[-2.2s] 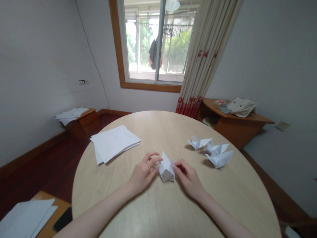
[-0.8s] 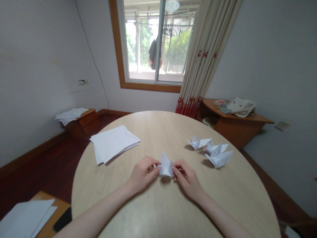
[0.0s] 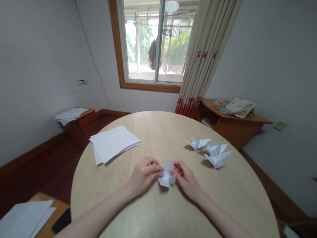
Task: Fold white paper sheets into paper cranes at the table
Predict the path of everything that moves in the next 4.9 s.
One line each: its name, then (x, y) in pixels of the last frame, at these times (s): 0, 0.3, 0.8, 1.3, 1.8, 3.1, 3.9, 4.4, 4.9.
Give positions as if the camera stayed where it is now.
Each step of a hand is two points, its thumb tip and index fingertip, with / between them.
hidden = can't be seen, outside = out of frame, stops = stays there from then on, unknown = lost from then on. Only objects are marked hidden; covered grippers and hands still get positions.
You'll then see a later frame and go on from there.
white paper crane: (167, 176) (168, 176) (172, 170) (181, 161) (206, 164) (219, 174) (223, 174) stops
left hand: (163, 172)/(164, 172) (167, 183)/(162, 165) (165, 177)/(161, 178) (166, 161)/(162, 168) (190, 164)/(183, 169) unknown
right hand: (171, 169)/(170, 169) (173, 166)/(172, 169) (182, 160)/(181, 164) (199, 155)/(200, 166) (226, 161)/(226, 164) (238, 167)/(235, 169) (182, 144)/(182, 138) (134, 147)/(128, 141) (130, 153)/(121, 145)

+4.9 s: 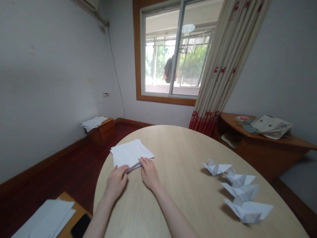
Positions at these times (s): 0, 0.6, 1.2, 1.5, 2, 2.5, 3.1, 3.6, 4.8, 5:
square white paper sheet: (132, 153) (134, 154) (145, 167) (153, 181) (164, 189) (172, 189) (171, 190) (171, 186) (170, 189) (171, 189)
left hand: (125, 173)/(130, 168) (127, 172)/(133, 168) (137, 186)/(146, 177) (145, 208)/(155, 192) (155, 221)/(162, 198) (163, 220)/(170, 194) (162, 206)/(167, 195) (159, 197)/(160, 180) (163, 195)/(169, 185) (165, 194)/(168, 182)
right hand: (144, 168)/(137, 159) (142, 166)/(137, 162) (160, 182)/(151, 176) (174, 204)/(163, 195) (185, 212)/(176, 207) (182, 221)/(173, 198) (182, 212)/(175, 195) (189, 198)/(185, 197) (178, 202)/(171, 185) (176, 201)/(172, 184)

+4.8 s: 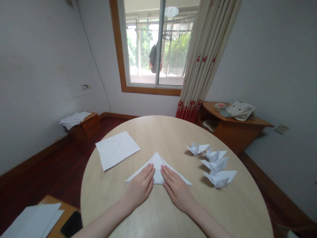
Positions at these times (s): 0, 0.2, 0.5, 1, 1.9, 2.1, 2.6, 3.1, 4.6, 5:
square white paper sheet: (158, 173) (159, 173) (160, 169) (160, 168) (160, 168) (161, 167) (162, 166) (161, 165) (160, 165) (159, 173)
left hand: (152, 179)/(157, 170) (155, 178)/(157, 167) (158, 174)/(159, 163) (159, 175)/(160, 163) (155, 175)/(155, 160) (155, 175)/(155, 160) (154, 173)/(154, 158) (152, 169)/(154, 155) (145, 159)/(147, 151) (151, 164)/(154, 160)
right hand: (166, 183)/(159, 169) (164, 182)/(160, 169) (162, 176)/(161, 165) (161, 175)/(161, 164) (165, 177)/(166, 163) (168, 175)/(168, 162) (177, 169)/(175, 159) (174, 167)/(173, 160) (176, 169)/(172, 161) (176, 174)/(169, 170)

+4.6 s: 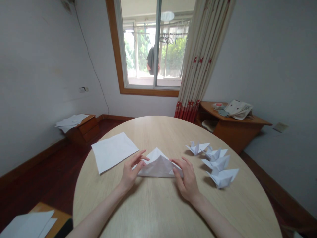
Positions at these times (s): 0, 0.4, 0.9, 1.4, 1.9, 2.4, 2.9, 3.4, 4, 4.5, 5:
square white paper sheet: (158, 166) (158, 174) (158, 177) (158, 177) (160, 174) (160, 171) (161, 176) (160, 175) (161, 174) (162, 175) (163, 179)
left hand: (143, 160)/(145, 151) (150, 165)/(153, 160) (151, 176)/(157, 167) (151, 175)/(157, 167) (149, 172)/(155, 166) (150, 172)/(156, 171) (152, 172)/(156, 170) (148, 170)/(146, 152) (148, 172)/(146, 150) (148, 171)/(145, 148) (147, 168)/(153, 163)
right hand: (175, 169)/(171, 161) (176, 175)/(168, 170) (162, 184)/(158, 183) (162, 186)/(157, 186) (165, 182)/(163, 178) (170, 172)/(166, 166) (171, 170)/(168, 160) (172, 170)/(172, 156) (173, 168)/(175, 153) (177, 162)/(174, 163) (178, 170)/(173, 163)

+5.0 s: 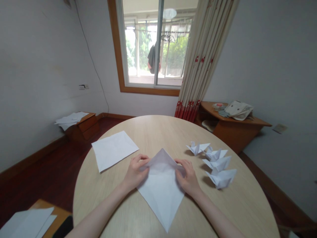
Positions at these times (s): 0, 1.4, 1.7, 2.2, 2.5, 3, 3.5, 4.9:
square white paper sheet: (163, 178) (163, 194) (163, 195) (163, 198) (164, 198) (164, 194) (164, 180) (159, 179)
left hand: (147, 167)/(153, 162) (155, 171)/(157, 183) (158, 174)/(158, 186) (159, 177)/(158, 184) (160, 185)/(162, 185) (157, 183)/(166, 180) (158, 182)/(162, 170) (151, 175)/(160, 165)
right hand: (178, 169)/(173, 163) (174, 171)/(168, 170) (170, 174)/(166, 174) (170, 175)/(165, 174) (170, 173)/(165, 173) (170, 173)/(166, 172) (170, 171)/(165, 164) (183, 168)/(173, 161)

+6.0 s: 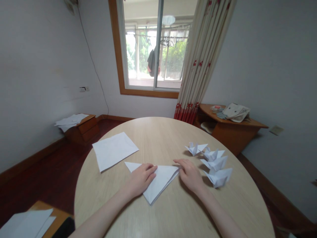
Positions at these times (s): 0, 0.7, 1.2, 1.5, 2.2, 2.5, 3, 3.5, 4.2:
square white paper sheet: (156, 179) (157, 180) (157, 181) (157, 180) (159, 176) (161, 177) (160, 175) (159, 173) (161, 172)
left hand: (155, 173)/(158, 168) (156, 181)/(159, 169) (156, 182)/(155, 167) (156, 181)/(149, 163) (157, 199)/(158, 166) (156, 196)/(158, 167) (156, 185)/(158, 173) (151, 170)/(155, 169) (146, 166)/(150, 157)
right hand: (183, 169)/(173, 162) (163, 177)/(160, 167) (163, 178)/(161, 166) (163, 179)/(164, 164) (167, 173)/(165, 162) (168, 172)/(162, 164) (169, 170)/(163, 162) (175, 166)/(170, 155) (172, 169)/(167, 165)

